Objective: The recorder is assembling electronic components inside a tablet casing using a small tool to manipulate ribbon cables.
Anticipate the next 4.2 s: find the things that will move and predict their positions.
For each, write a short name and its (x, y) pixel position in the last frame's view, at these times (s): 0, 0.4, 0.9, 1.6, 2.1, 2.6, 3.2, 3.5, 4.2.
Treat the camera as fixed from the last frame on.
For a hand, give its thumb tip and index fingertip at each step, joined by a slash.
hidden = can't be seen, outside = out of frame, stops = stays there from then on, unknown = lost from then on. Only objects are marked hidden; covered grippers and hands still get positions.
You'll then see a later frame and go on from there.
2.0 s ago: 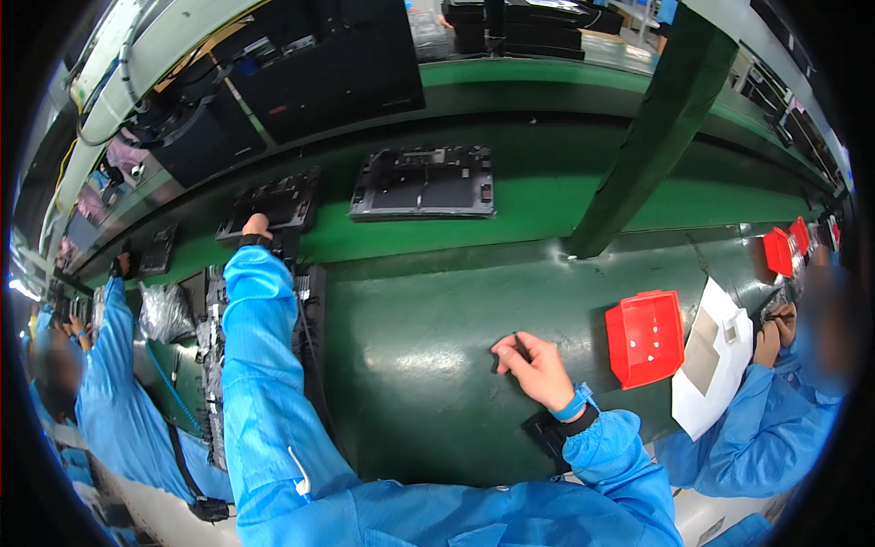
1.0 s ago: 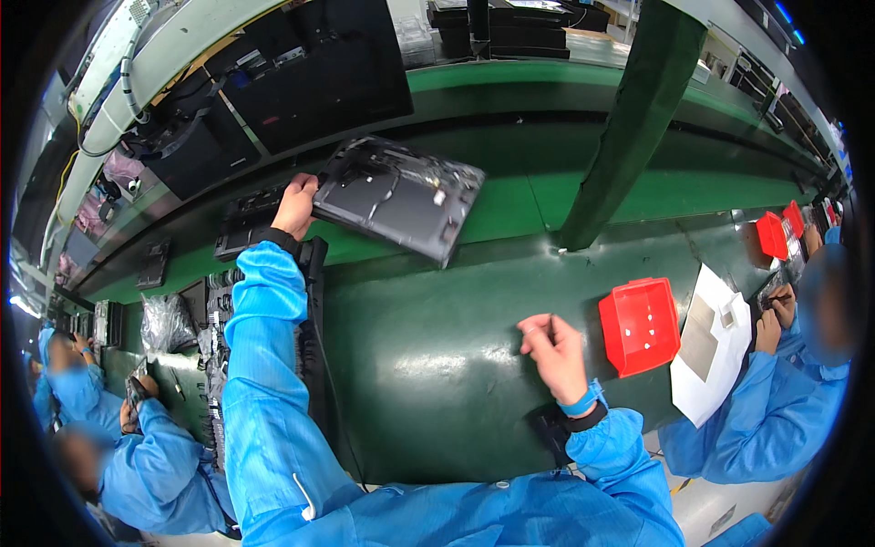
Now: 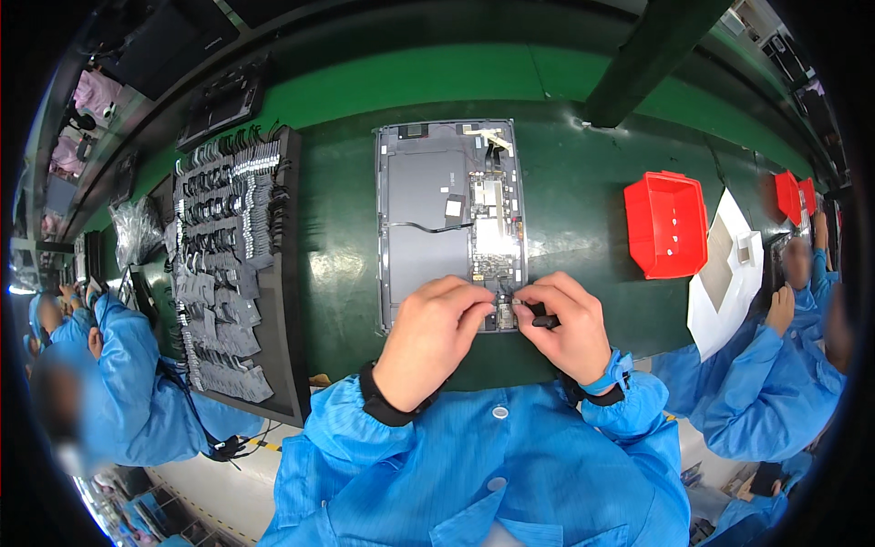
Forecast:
black tweezers: (543, 320) (522, 311) (525, 309) (515, 310) (518, 317) (544, 310) (560, 306) stops
left hand: (486, 303)/(487, 293) (473, 298)/(477, 289) (485, 302)/(485, 292) (468, 336)/(492, 302) (471, 335)/(492, 298) (471, 337)/(494, 300) (467, 327)/(508, 294) (467, 328)/(503, 295) (458, 335)/(485, 293)
right hand: (521, 314)/(522, 295) (506, 306)/(499, 285) (509, 308)/(504, 290) (512, 313)/(513, 298) (528, 311)/(507, 292) (522, 299)/(517, 287) (541, 305)/(535, 288) stops

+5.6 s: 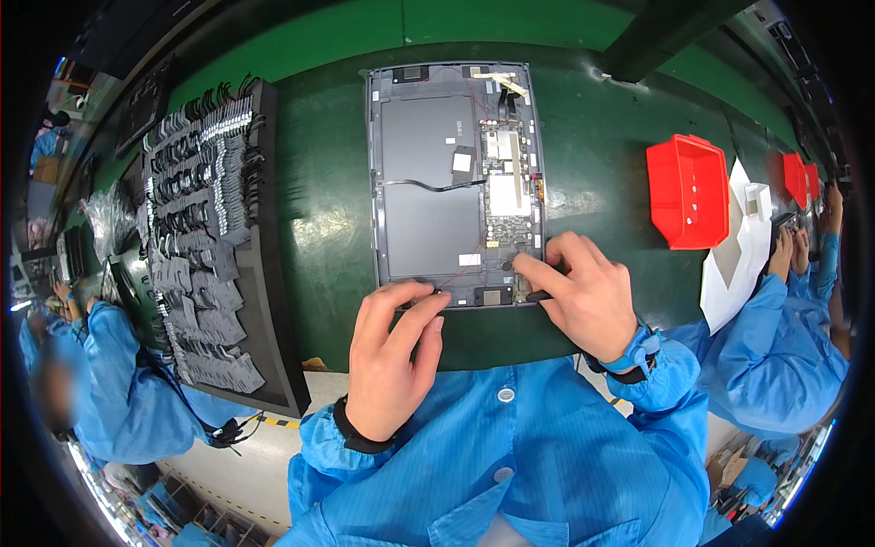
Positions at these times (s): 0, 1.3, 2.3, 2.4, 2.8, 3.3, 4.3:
black tweezers: (561, 269) (556, 294) (586, 257) (587, 255) (592, 235) (566, 145) (594, 119)
flat gray component with cable: hidden hidden (226, 288) (226, 292) (342, 280) (448, 82) (489, 79)
left hand: (428, 321)/(440, 298) (378, 323)/(386, 304) (228, 275)/(217, 279) (221, 279)/(213, 285) (316, 279)/(312, 255) (440, 81)/(435, 50) (480, 85)/(490, 54)
right hand: (545, 291)/(520, 261) (561, 280)/(535, 256) (558, 246)/(561, 233) (561, 245)/(562, 231) (563, 219)/(564, 209) (549, 139)/(553, 133) (573, 116)/(561, 122)

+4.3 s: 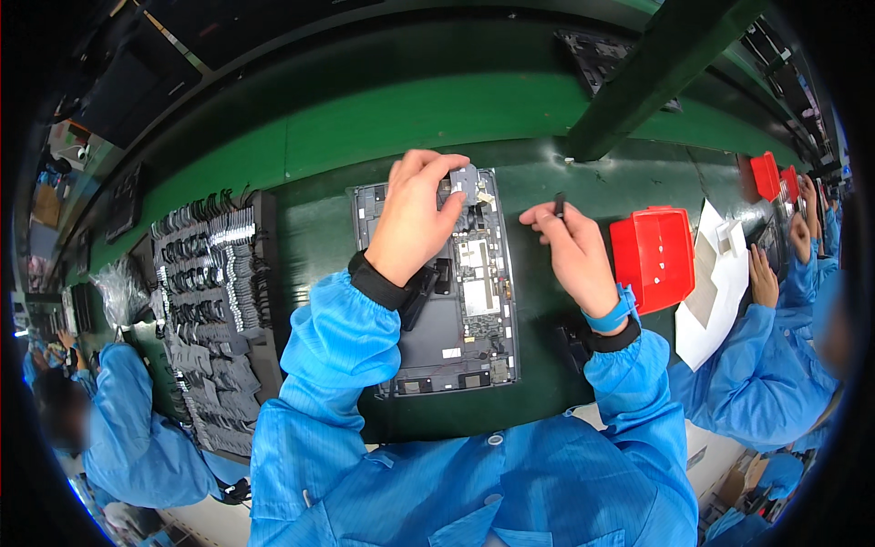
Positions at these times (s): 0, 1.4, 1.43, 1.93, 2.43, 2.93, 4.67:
black tweezers: (559, 209) (548, 226) stops
flat gray component with cable: (462, 183) (475, 194) stops
left hand: (455, 190)/(461, 158) (477, 245)/(477, 231) stops

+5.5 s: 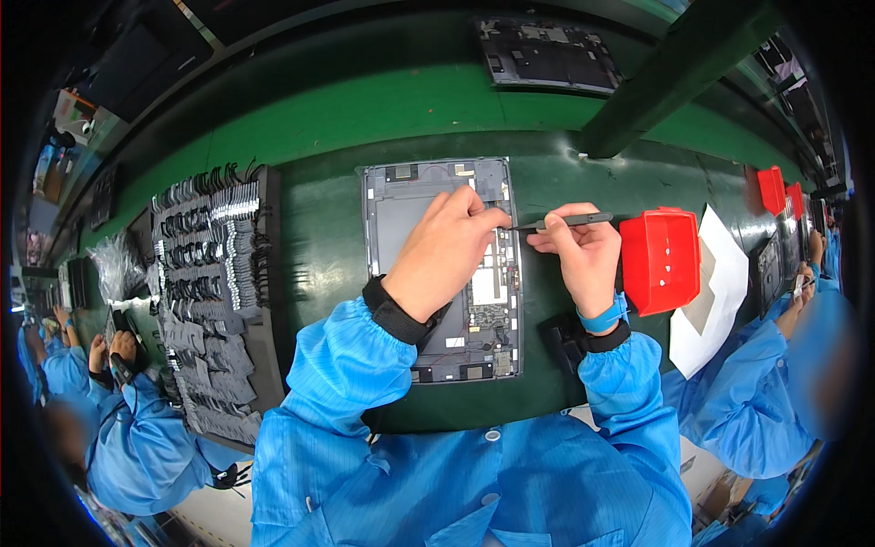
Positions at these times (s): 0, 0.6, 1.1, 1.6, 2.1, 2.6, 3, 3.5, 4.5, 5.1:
open gray tablet casing: (442, 269) (442, 269) (442, 269) (442, 269) (442, 269) (439, 267) (354, 95) (266, 88) (229, 108) (229, 108)
open gray tablet casing with foam pad: (548, 56) (548, 56) (548, 56) (548, 56) (548, 56) (548, 56) (548, 56) (548, 56) (464, 35) (460, 217)
black tweezers: (562, 222) (556, 220) (594, 216) (573, 234) (553, 250) (535, 265) (554, 225) (528, 240) (520, 245) (597, 278)
left hand: (486, 238)/(504, 222) (485, 237)/(503, 220) (486, 236)/(504, 222) (487, 232)/(503, 218) (484, 231)/(495, 204) (383, 274)/(365, 247) (299, 111)/(315, 111) (264, 105)/(262, 120) (385, 50)/(368, 54) (395, 115)/(397, 112)
right hand: (547, 216)/(548, 214) (542, 214)/(543, 211) (581, 206)/(576, 198) (530, 242)/(526, 230) (522, 234)/(514, 222) (503, 278)/(511, 244) (521, 228)/(520, 215) (501, 248)/(500, 243) (498, 254)/(494, 250) (569, 270)/(568, 265)

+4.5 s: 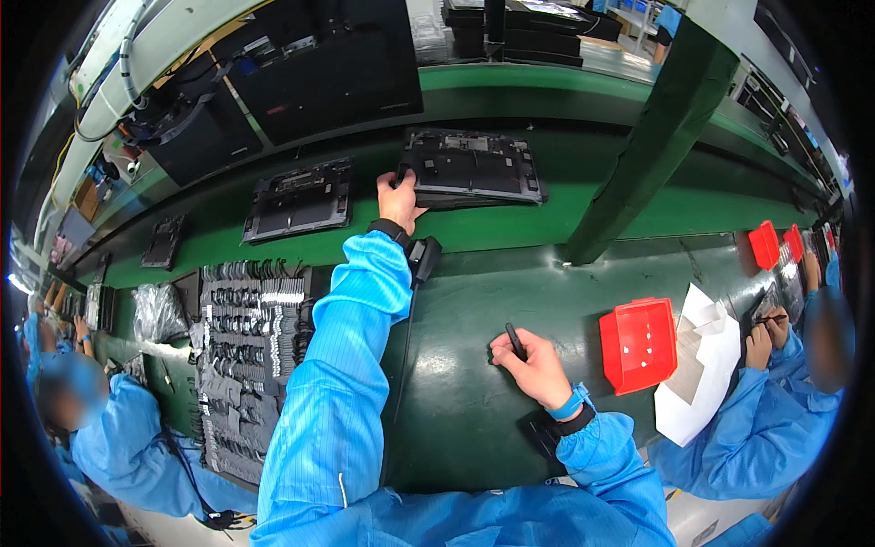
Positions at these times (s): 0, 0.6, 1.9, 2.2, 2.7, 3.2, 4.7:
open gray tablet casing with foam pad: (470, 167) (462, 319) (469, 336) stops
black tweezers: (515, 342) (578, 366) (530, 384) (526, 381) (514, 385) (552, 373) (544, 405)
left hand: (410, 170)/(396, 171) (416, 233)/(418, 230) (505, 389)/(498, 379) (505, 392)/(502, 381) (494, 407)/(505, 390) (491, 416)/(509, 387) (488, 418)/(512, 385)
right hand: (497, 350)/(494, 347) (553, 361)/(553, 357) (524, 388)/(520, 373) (521, 390)/(519, 376) (524, 391)/(522, 378) (537, 373)/(533, 361) (534, 406)/(524, 381)

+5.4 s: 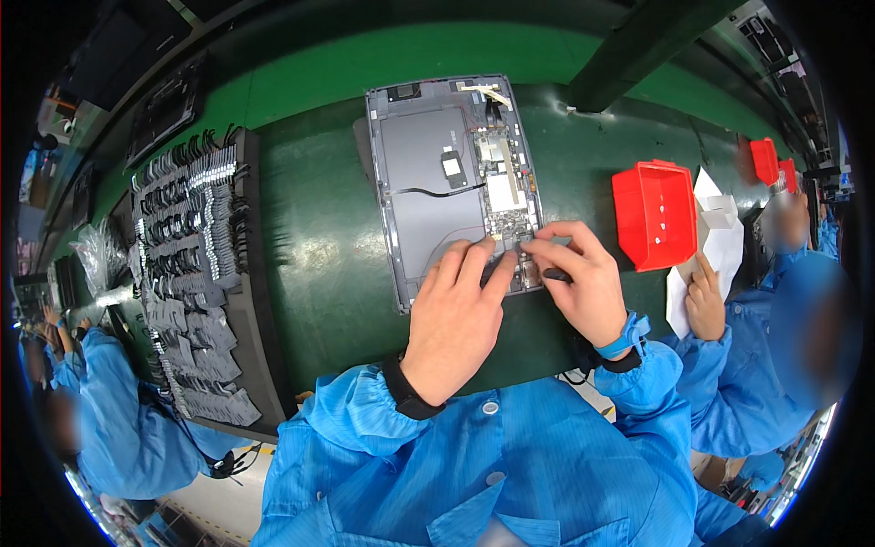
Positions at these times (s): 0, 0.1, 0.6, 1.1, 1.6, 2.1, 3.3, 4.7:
black tweezers: (555, 275) (563, 275) (548, 281) (536, 280) (539, 290) (535, 282) (562, 233) (506, 134)
flat gray component with cable: hidden hidden hidden hidden hidden hidden (213, 332) (468, 93)
left hand: (485, 298)/(513, 252) (485, 299)/(513, 253) (484, 299)/(511, 252) (484, 298)/(511, 251) (485, 297)/(512, 253) (486, 297)/(513, 253) (223, 339)/(218, 343) (472, 90)/(461, 73)
right hand: (540, 278)/(527, 253) (547, 266)/(538, 244) (536, 277)/(528, 252) (536, 280)/(526, 249) (539, 287)/(526, 252) (539, 280)/(527, 251) (542, 228)/(544, 193) (502, 139)/(520, 127)

